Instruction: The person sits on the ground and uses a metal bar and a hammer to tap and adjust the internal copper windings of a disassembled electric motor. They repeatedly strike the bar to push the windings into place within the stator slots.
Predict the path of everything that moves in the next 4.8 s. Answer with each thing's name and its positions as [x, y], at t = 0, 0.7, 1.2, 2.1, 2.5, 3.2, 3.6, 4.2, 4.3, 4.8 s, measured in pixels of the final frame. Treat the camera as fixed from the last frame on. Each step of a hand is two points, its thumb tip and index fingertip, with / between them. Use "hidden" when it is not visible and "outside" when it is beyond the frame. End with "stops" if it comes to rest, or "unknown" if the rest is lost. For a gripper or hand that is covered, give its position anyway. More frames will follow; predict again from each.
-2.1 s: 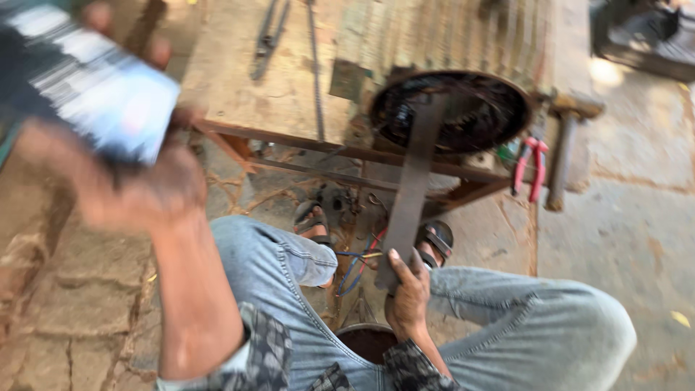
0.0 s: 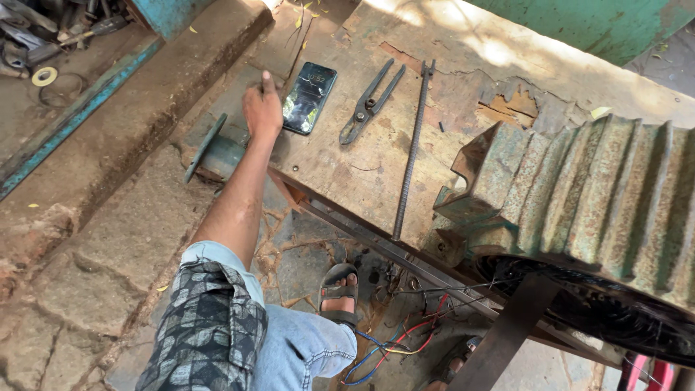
flat metal bar: [494, 353] [517, 385] [530, 331] [502, 363] [494, 383] outside [497, 361] [500, 348] stops
left hand: [265, 71]/[277, 87] outside outside [501, 379]/[499, 390] outside outside outside/[502, 376] outside/[510, 360] [512, 387]/[509, 360] [515, 383]/[514, 352]
right hand: [456, 372]/[455, 362] outside [522, 372]/[515, 344] outside [694, 351]/outside outside outside outside outside outside

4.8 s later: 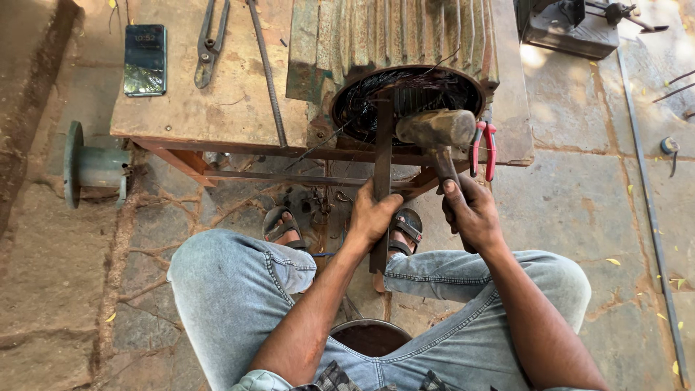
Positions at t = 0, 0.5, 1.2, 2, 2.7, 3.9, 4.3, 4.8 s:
short sledge hammer: [444, 161] [441, 153] [427, 151] [430, 152] [431, 157] [474, 205] [450, 173] [432, 160]
left hand: [397, 197]/[394, 183] [398, 196]/[397, 185] [398, 195]/[399, 185] [402, 188]/[384, 177] [393, 177]/[392, 182] [416, 191]/[400, 182] [412, 202]/[401, 190] [414, 210]/[409, 198]
right hand: [448, 183]/[441, 195] [446, 177]/[438, 191] [438, 178]/[440, 195] [440, 180]/[446, 199] [438, 186]/[441, 201] [472, 228]/[464, 235] [459, 198]/[446, 212] [444, 186]/[445, 204]

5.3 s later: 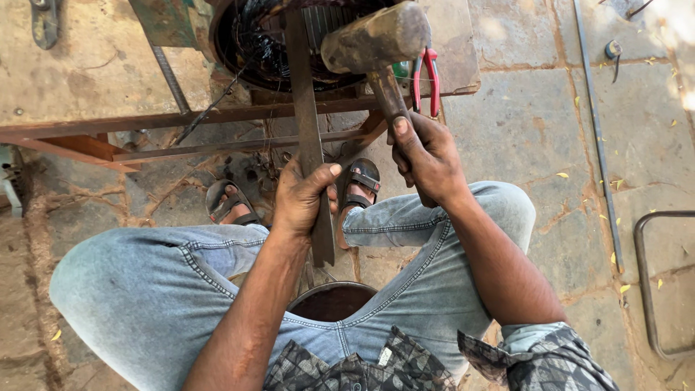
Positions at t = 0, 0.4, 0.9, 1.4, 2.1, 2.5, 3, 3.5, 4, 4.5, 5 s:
flat metal bar: [311, 143] [311, 137] [308, 136] [306, 136] [305, 160] [298, 169] [306, 174] [301, 163] [297, 163] [302, 146] [306, 141]
short sledge hammer: [387, 87] [373, 95] [409, 74] [405, 76] [408, 98] [381, 108] [369, 116] [390, 101] [366, 116] [390, 104] [401, 97]
left hand: [336, 165]/[330, 157] [335, 164]/[328, 148] [337, 171]/[332, 154] [334, 176]/[329, 158] [332, 195]/[326, 177] [323, 206]/[317, 187] [333, 213]/[320, 192] [328, 204]/[313, 180] [322, 205]/[308, 180] [326, 187]/[313, 164] [332, 170]/[319, 155]
right hand: [401, 122]/[395, 144] [388, 122]/[390, 152] [418, 118]/[400, 139] [418, 116]/[401, 141] [414, 136]/[395, 154] [396, 141]/[390, 162] [384, 144]/[383, 167] [402, 133]/[386, 158] [381, 144]/[382, 167] [395, 144]/[382, 161] [408, 138]/[390, 149]

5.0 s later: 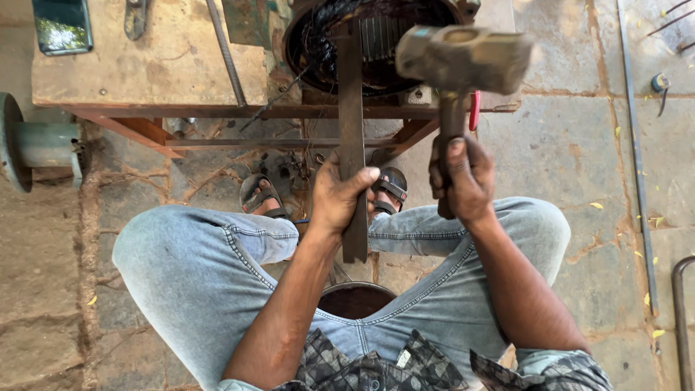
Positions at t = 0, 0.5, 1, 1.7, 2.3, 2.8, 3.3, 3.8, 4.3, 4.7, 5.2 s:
flat metal bar: [352, 141] [357, 135] [364, 130] [364, 128] [363, 136] [364, 135] [359, 133] [355, 136] [354, 145] stops
short sledge hammer: [454, 106] [437, 101] [455, 93] [432, 106] [419, 104] [462, 97] [461, 96] [460, 93] [427, 114] [424, 115] [421, 122]
left hand: [375, 171]/[361, 156] [377, 166]/[364, 149] [391, 169]/[376, 154] [385, 147]/[377, 146] [379, 150]/[374, 145] [372, 147]/[374, 147] [367, 142]/[371, 142] [365, 158]/[367, 151] [362, 172]/[364, 157] [363, 177]/[358, 159] [360, 183]/[356, 167]
right hand: [457, 146]/[434, 156] [448, 138]/[430, 155] [460, 131]/[439, 153] [442, 137]/[430, 159] [431, 134]/[423, 158] [461, 131]/[440, 151] [470, 125]/[442, 149] [472, 120]/[447, 148] [441, 139]/[425, 167] [441, 147]/[423, 171] [442, 157]/[426, 174]

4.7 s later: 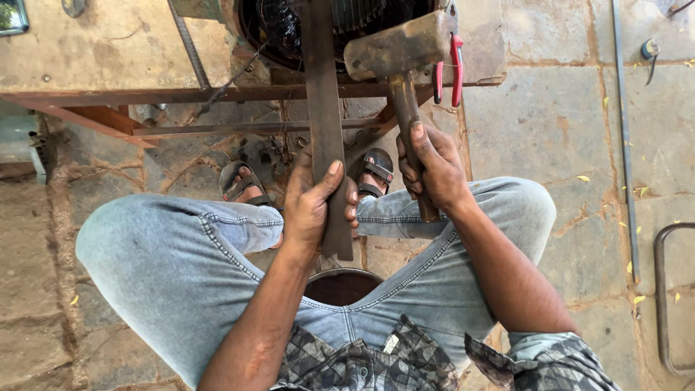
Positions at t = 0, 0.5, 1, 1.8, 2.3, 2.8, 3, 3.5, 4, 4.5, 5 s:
flat metal bar: [326, 128] [326, 131] [326, 125] [331, 119] [330, 120] [329, 117] [330, 119] [336, 111] [326, 112] [322, 123] [323, 121]
short sledge hammer: [403, 92] [399, 100] [433, 81] [413, 96] [411, 94] [408, 96] [410, 95] [413, 89] [411, 92] [411, 93] [407, 96]
left hand: [338, 162]/[334, 142] [335, 168]/[332, 152] [337, 160]/[333, 140] [340, 155]/[339, 133] [340, 154]/[338, 137] [339, 153]/[340, 136] [337, 153]/[341, 135] [340, 155]/[343, 139] [335, 139]/[338, 128] [332, 147]/[327, 127] [336, 157]/[327, 138]
right hand: [421, 126]/[404, 153] [422, 138]/[407, 157] [444, 123]/[418, 148] [428, 129]/[407, 154] [426, 130]/[406, 154] [424, 130]/[405, 155] [424, 130]/[405, 154] [426, 130]/[410, 152] [427, 129]/[408, 153] [426, 123]/[410, 151] [423, 130]/[401, 158]

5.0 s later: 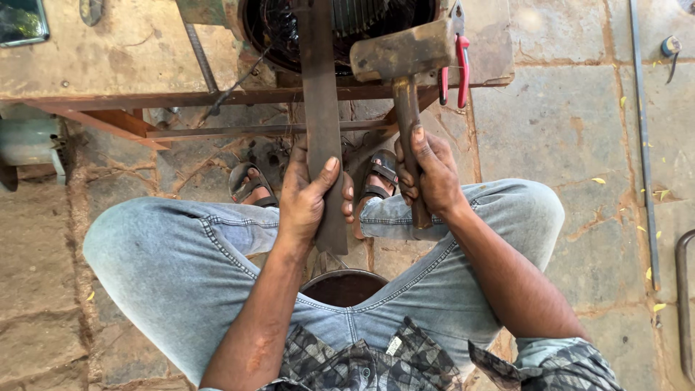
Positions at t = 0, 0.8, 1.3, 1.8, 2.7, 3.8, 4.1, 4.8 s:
flat metal bar: [323, 124] [319, 125] [323, 126] [326, 125] [327, 131] [316, 128] [316, 123] [348, 141]
short sledge hammer: [405, 98] [407, 96] [401, 98] [396, 102] [395, 107] [418, 94] [388, 106] [493, 95]
left hand: [335, 160]/[327, 141] [335, 161]/[324, 139] [340, 159]/[327, 135] [341, 154]/[329, 131] [337, 167]/[327, 137] [330, 156]/[318, 132] [339, 155]/[323, 127] [367, 194]/[354, 170]
right hand: [422, 131]/[401, 160] [422, 127]/[399, 157] [417, 129]/[394, 159] [413, 131]/[392, 162] [412, 134]/[388, 167] [434, 128]/[405, 159] [403, 140]/[388, 170] [499, 121]/[455, 142]

